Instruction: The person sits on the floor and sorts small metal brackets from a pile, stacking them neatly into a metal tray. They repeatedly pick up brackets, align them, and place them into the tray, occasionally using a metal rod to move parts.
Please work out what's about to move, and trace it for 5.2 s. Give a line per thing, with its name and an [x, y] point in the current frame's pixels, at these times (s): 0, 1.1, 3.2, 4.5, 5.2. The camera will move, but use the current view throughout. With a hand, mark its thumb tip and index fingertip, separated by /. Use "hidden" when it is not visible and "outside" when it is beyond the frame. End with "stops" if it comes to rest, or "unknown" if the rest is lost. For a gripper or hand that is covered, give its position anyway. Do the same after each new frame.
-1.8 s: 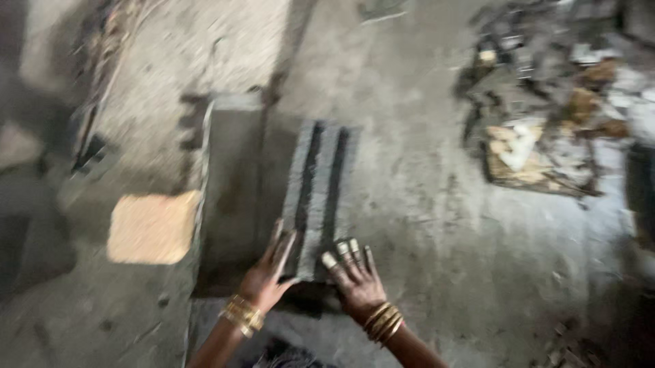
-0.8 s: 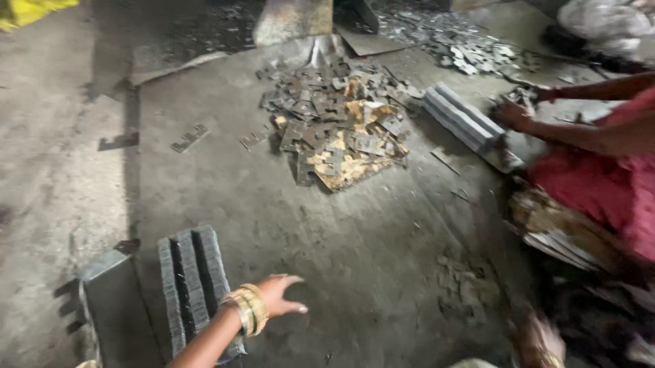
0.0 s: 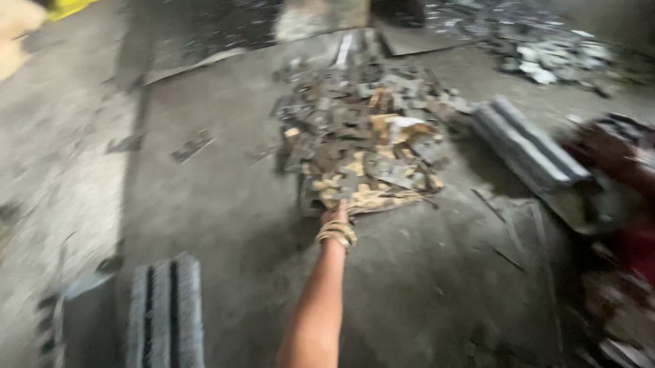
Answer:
stained yellow paper sheet: [377, 174] [351, 308] [348, 260] stops
bent V-shaped metal rod: [532, 240] [417, 248] [411, 177] [349, 210] [383, 98]
pile of loose metal brackets: [348, 133] [318, 288] [312, 208] stops
left hand: [344, 199]/[345, 212] [283, 358]/[274, 357] [234, 253]/[218, 247] [233, 251]/[211, 243] [232, 256]/[208, 247]
right hand: [553, 247]/[572, 225] [428, 327]/[444, 304] [410, 215]/[412, 215] [350, 243]/[354, 227] [370, 122]/[384, 120]

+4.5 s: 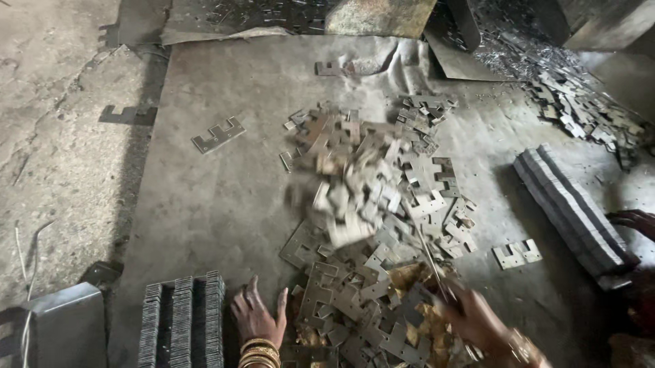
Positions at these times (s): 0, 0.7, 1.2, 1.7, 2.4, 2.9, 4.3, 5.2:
stained yellow paper sheet: [409, 317] [409, 317] [409, 317] [409, 317] [409, 317] [409, 317] outside outside
bent V-shaped metal rod: [430, 256] [464, 128] [426, 190] [362, 94] [414, 224] [265, 164] [477, 249] [590, 350]
left hand: [284, 291]/[252, 275] [285, 298]/[250, 282] [282, 297]/[249, 282] [282, 297]/[248, 280] [285, 294]/[249, 279] [284, 291]/[246, 274] outside outside
right hand: [438, 300]/[437, 278] [445, 153]/[458, 152] [438, 242]/[440, 225] [371, 140]/[379, 125] [418, 257]/[426, 236] [311, 209]/[319, 198] [475, 287]/[478, 274] outside

